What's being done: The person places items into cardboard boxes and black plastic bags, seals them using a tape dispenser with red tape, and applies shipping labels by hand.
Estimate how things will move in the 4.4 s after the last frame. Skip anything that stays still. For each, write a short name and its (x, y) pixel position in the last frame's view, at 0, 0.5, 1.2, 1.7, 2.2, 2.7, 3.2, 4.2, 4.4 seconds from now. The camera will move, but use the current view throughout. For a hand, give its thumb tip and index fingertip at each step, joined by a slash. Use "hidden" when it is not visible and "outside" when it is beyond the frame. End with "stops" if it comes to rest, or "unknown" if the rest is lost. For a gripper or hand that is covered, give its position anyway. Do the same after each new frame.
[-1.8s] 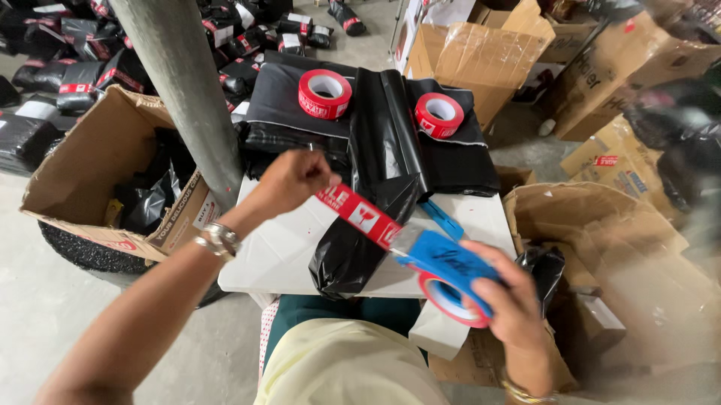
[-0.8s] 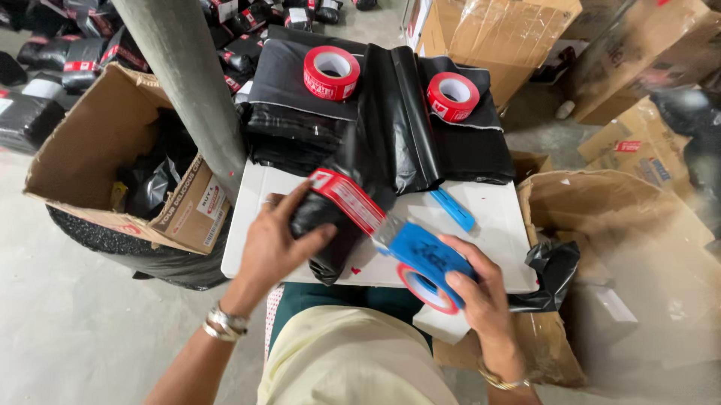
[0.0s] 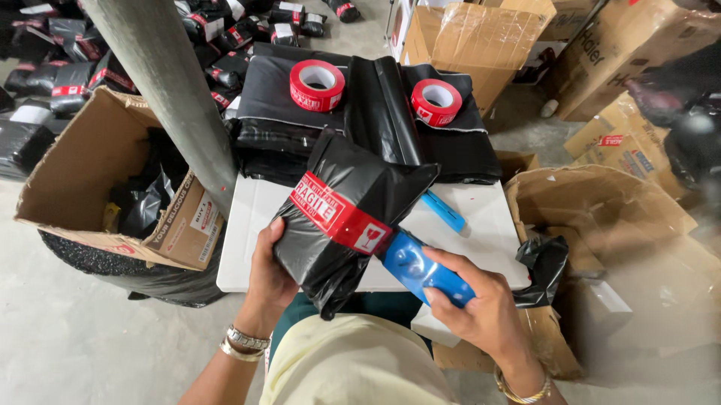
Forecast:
black plastic-wrapped parcel: (347, 219) (357, 240) (380, 226) (359, 227) stops
blue tape dispenser with red tape: (426, 271) (481, 210) (481, 204) (486, 213) stops
white shipping label: (434, 325) (434, 325) (434, 325) (446, 304) (477, 247) (455, 239) (388, 216) (372, 212) (370, 213)
left hand: (277, 217)/(311, 207) (319, 262)/(358, 282) (408, 248)/(376, 166) (392, 271)/(404, 209) (431, 279)/(424, 273) (412, 277)/(406, 280) (391, 251)/(395, 256) (389, 255)/(390, 251) (387, 253)/(386, 246)
right hand: (430, 292)/(431, 252) (479, 226)/(499, 199) (475, 238)/(485, 219) (456, 316)/(458, 311) (475, 253)/(468, 243) (460, 232)/(453, 219) (404, 266)/(406, 252) (401, 255)/(402, 248) (400, 252)/(400, 248)

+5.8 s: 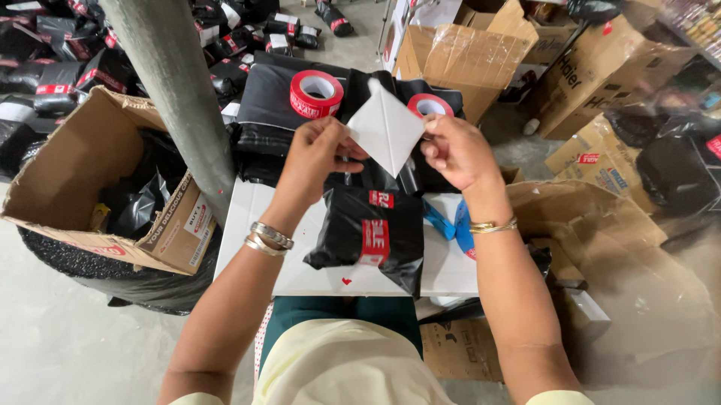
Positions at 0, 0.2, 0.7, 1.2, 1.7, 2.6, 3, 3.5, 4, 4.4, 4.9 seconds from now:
black plastic-wrapped parcel: (370, 233) (370, 233) (370, 233) (370, 233) (370, 233) (272, 187) hidden hidden hidden hidden hidden
white shipping label: (384, 129) (394, 131) (393, 209) (385, 226) (371, 214) hidden hidden hidden hidden hidden hidden
white label backing sheet: hidden hidden (420, 178) (529, 219) hidden hidden hidden hidden hidden hidden hidden
small cardboard box with bubble-wrapped item: (584, 317) (584, 317) (584, 317) (584, 317) (584, 317) (584, 317) (584, 317) (584, 317) (563, 315) (566, 332) (634, 280)
white shipping label: hidden hidden hidden hidden hidden hidden hidden (595, 239) (575, 299) (578, 320) (650, 256)
left hand: (340, 126)/(349, 141) (338, 123)/(342, 133) (334, 235)/(346, 222) (340, 256)/(343, 246) (408, 249)/(424, 233) (294, 229)/(249, 139) (213, 145)/(176, 77) (475, 220)/(486, 191) (530, 272)/(544, 251) (530, 282)/(545, 268) (511, 275)/(520, 268)
right hand: (434, 124)/(428, 127) (457, 125)/(450, 123) (452, 209)/(443, 204) (561, 242)/(560, 242) (418, 212)/(431, 170) (426, 220)/(414, 208) (373, 218)/(368, 211) (465, 222)/(457, 211) (571, 311)/(586, 311) (559, 335)/(607, 335) (632, 284)/(677, 260)

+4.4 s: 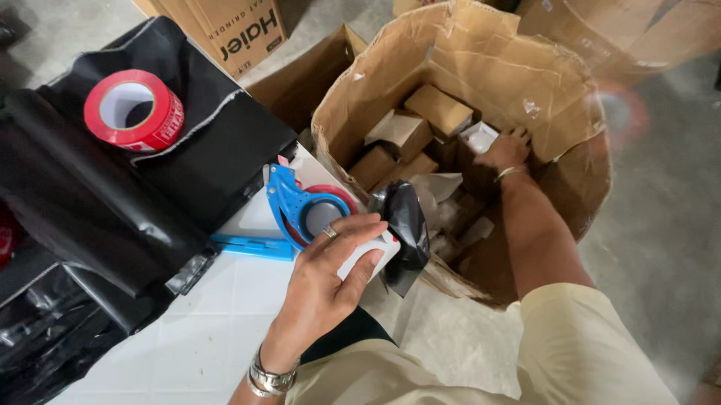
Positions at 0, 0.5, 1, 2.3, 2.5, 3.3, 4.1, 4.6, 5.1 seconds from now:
small cardboard box with bubble-wrapped item: (478, 152) (492, 90) outside outside outside (130, 362) (100, 336) (110, 335) (122, 329)
white shipping label: (480, 136) (491, 51) (112, 344) (178, 366) (178, 366) (194, 365) (369, 368) (338, 303) (357, 314)
left hand: (378, 256)/(381, 227) (355, 265)/(361, 240) (48, 366)/(131, 279) outside/(7, 387) outside/(13, 381) (217, 381)/(80, 366) (199, 368)/(113, 348) (199, 377)/(110, 353) (200, 376)/(95, 356)
right hand: (474, 160)/(509, 125) (493, 93)/(519, 27) (302, 328)/(276, 354) (213, 362)/(198, 325) (209, 358)/(198, 328) (220, 347)/(233, 336) (358, 350)/(351, 352) (351, 289)/(311, 279) (323, 284)/(293, 273)

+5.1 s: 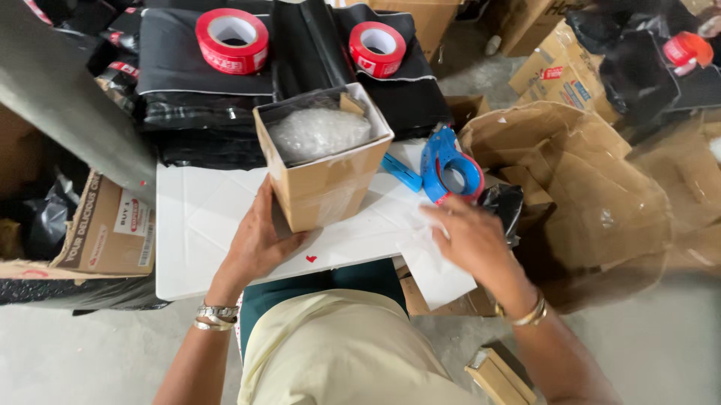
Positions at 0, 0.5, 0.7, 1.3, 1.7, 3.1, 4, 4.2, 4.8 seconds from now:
black plastic bag: hidden (404, 100) (397, 100) (403, 103) (401, 95) (409, 251) (351, 265) (341, 279) (340, 251)
left hand: (312, 233)/(274, 166) (311, 233)/(269, 166) (310, 234)/(271, 168) (309, 239)/(272, 169) (311, 240)/(276, 172) (366, 282)/(342, 248) (220, 257)/(230, 243) (262, 254)/(254, 232) (323, 255)/(319, 253)
right hand: (435, 231)/(421, 209) (403, 118)/(398, 113) (401, 113)/(405, 116) (408, 78)/(406, 76) (415, 70)/(412, 65) (458, 176)/(489, 165) (447, 203)/(440, 203) (435, 196)/(433, 201) (409, 229)/(415, 214)

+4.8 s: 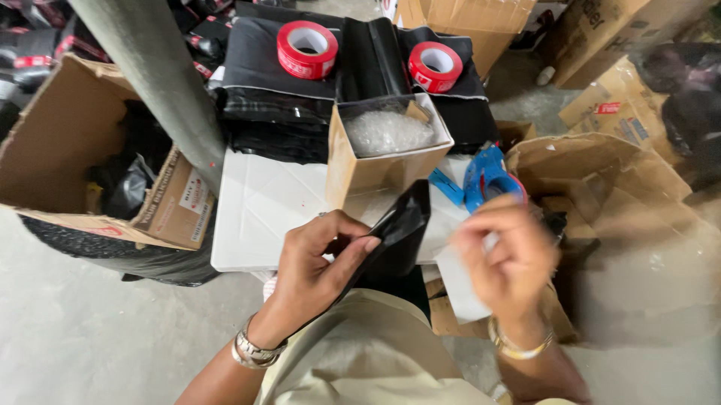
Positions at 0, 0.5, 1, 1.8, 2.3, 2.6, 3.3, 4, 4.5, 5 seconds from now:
black plastic bag: (389, 242) (422, 274) (435, 256) (422, 265) (419, 282) (405, 254) (323, 242) (345, 276) (361, 254) (380, 260)
black plastic bag: hidden hidden (612, 305) (516, 277) (516, 277) (516, 277) (516, 277) (516, 277) hidden hidden
left hand: (373, 243)/(369, 241) (429, 300)/(414, 300) (398, 243)/(385, 253) (395, 254)/(381, 261) (387, 249)/(382, 247) (363, 213)/(359, 211) (168, 201)/(147, 208) (374, 228)/(370, 216) (335, 206)/(339, 203) (326, 230)/(341, 234)
right hand: (458, 228)/(466, 214) (452, 323)/(449, 294) outside (545, 197)/(541, 188) (600, 217)/(615, 203) (425, 329)/(418, 236) (424, 231)/(415, 204) (386, 281)/(385, 252) (473, 212)/(465, 213) (447, 210)/(444, 215)

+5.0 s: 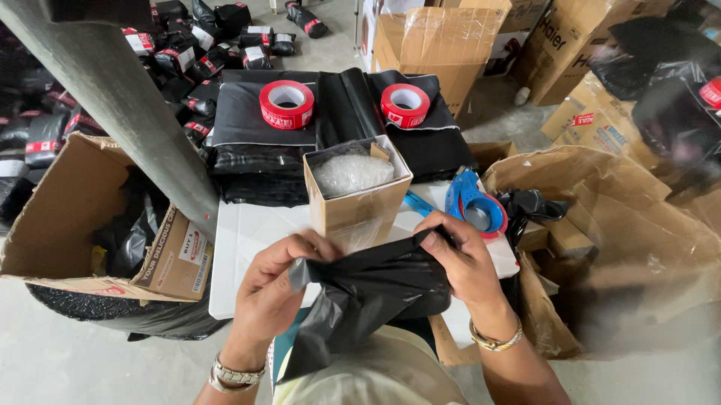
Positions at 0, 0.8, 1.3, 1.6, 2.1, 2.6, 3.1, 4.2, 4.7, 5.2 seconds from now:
black plastic bag: (360, 292) (354, 241) (358, 246) (349, 244) (360, 261) (356, 254) (392, 250) (334, 115) (435, 138) (443, 128)
left hand: (302, 271)/(318, 272) (291, 162)/(290, 159) (291, 155)/(288, 155) (282, 138)/(275, 148) (287, 160)/(294, 155) (297, 188)/(300, 186) (287, 202)/(285, 193) (286, 221)/(297, 235) (307, 236)/(313, 250) (314, 242)/(314, 258)
right hand: (422, 237)/(420, 242) (392, 136)/(382, 132) (388, 131)/(395, 141) (388, 135)/(396, 141) (398, 158)/(393, 168) (398, 197)/(391, 178) (415, 223)/(402, 212) (451, 38)/(445, 49) (487, 30)/(486, 47) (481, 40)/(485, 27)

